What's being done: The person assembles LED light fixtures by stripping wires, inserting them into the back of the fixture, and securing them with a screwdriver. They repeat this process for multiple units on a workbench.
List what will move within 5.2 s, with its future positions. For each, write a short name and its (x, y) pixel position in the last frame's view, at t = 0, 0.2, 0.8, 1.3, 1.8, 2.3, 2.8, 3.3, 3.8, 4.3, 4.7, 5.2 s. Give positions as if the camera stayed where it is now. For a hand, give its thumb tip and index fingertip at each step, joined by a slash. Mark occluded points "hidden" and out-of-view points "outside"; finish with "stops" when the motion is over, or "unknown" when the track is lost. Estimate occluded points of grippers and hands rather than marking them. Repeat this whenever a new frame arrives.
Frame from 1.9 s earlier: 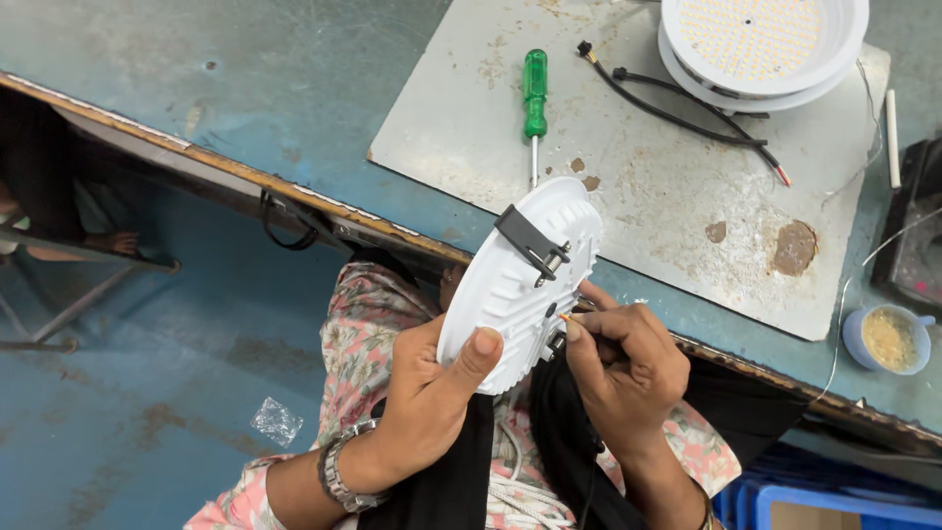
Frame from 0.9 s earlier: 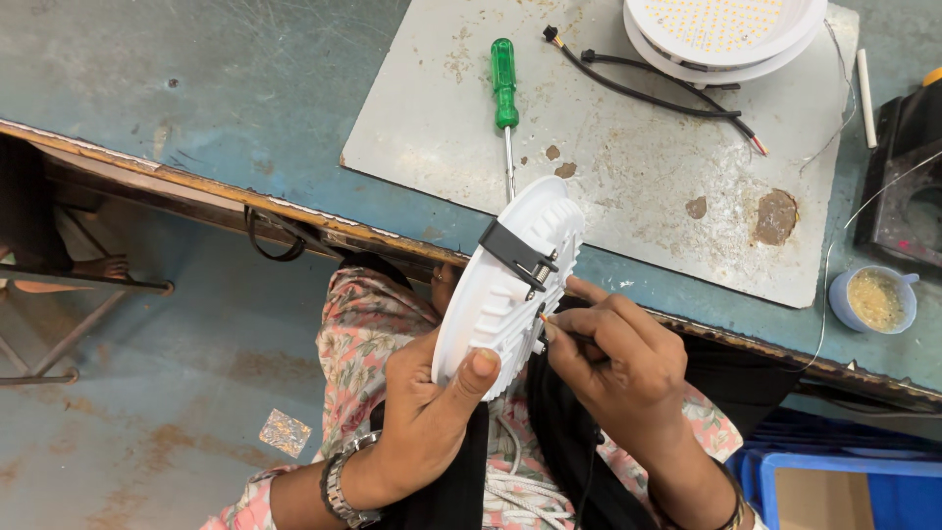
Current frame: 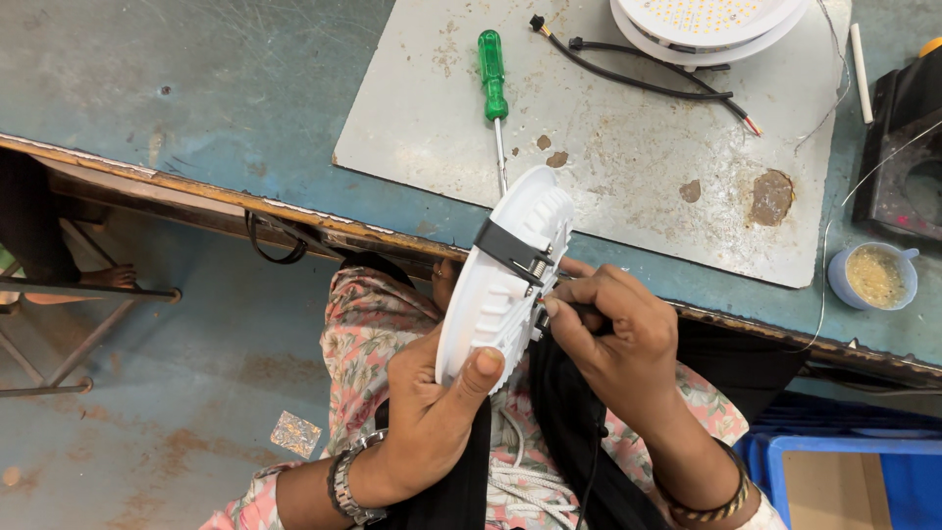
round white LED light fixture: (506, 278) (503, 278) (506, 273) (511, 273) (515, 274) (489, 267) (470, 256) (467, 202) (425, 168) (436, 128) stops
black sleeved cable with colored wires: (571, 317) (575, 309) (557, 290) (560, 289) (562, 288) (564, 287) hidden hidden hidden (658, 384) (617, 323) (688, 329)
left hand: (489, 356)/(514, 326) (487, 349)/(512, 319) (503, 339)/(528, 307) (515, 343)/(535, 300) (549, 332)/(558, 284) (488, 323)/(524, 303) (443, 329)/(466, 299) (497, 299)/(507, 247) (466, 246)/(473, 208) (611, 424)/(607, 389) (581, 354)/(577, 345) (603, 368)/(622, 374)
right hand: (551, 297)/(560, 297) (552, 295)/(558, 286) (573, 298)/(569, 281) (575, 298)/(573, 290) (605, 286)/(614, 285) (563, 298)/(572, 282) (611, 323)/(606, 313) (656, 343)/(656, 333) (612, 340)/(611, 328) (638, 380)/(635, 365) (678, 305)/(683, 266) (861, 263)/(826, 263)

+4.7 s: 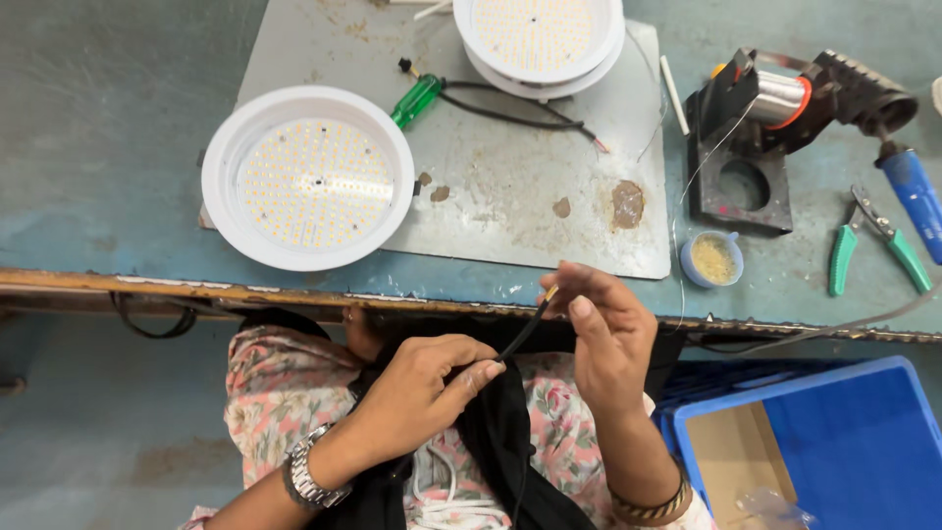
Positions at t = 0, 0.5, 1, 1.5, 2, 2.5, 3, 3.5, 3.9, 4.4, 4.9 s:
black sleeved cable with colored wires: (523, 334) (581, 328) (635, 291) (536, 316) (508, 306) (487, 377) (489, 376) (490, 379) (492, 377) (482, 370) (497, 354)
left hand: (495, 371)/(491, 363) (515, 380)/(535, 382) (492, 328)/(493, 302) (528, 337)/(537, 315) (500, 315)/(498, 294) (494, 301)/(503, 290) (476, 303)/(482, 312) (480, 300)/(474, 306) (459, 285)/(456, 282) (458, 300)/(463, 288) (266, 344)/(248, 346)
right hand: (571, 307)/(569, 272) (696, 247)/(673, 251) (819, 213)/(786, 224) (553, 308)/(543, 304) (538, 287)/(527, 288) (521, 289)/(522, 259) (499, 308)/(525, 268) (493, 307)/(523, 271) (489, 305)/(487, 282) (482, 301)/(476, 289) (434, 380)/(453, 321)

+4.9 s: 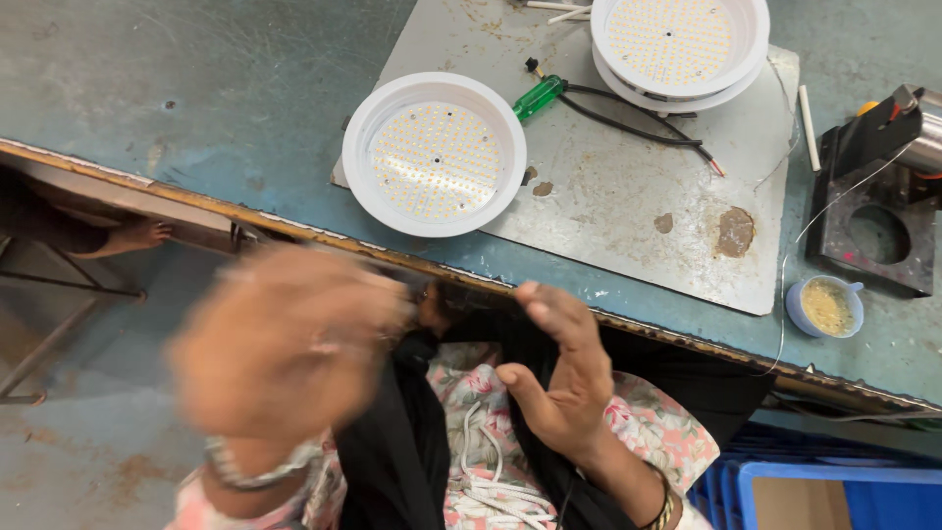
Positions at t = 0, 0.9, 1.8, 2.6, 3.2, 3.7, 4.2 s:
black sleeved cable with colored wires: (569, 358) (607, 330) (578, 355) (615, 390) (610, 381) (591, 360) (581, 363)
left hand: (377, 294)/(366, 292) (589, 331)/(587, 316) (551, 355)/(553, 336) (545, 336)/(558, 342) (565, 358)/(568, 337) (547, 356)/(557, 349) (541, 356)/(540, 328)
right hand: (503, 368)/(535, 315) (613, 331)/(617, 313) (585, 353)/(573, 352) (590, 362)/(584, 354) (595, 358)/(586, 365) (588, 354)/(581, 365) (585, 355)/(578, 369)

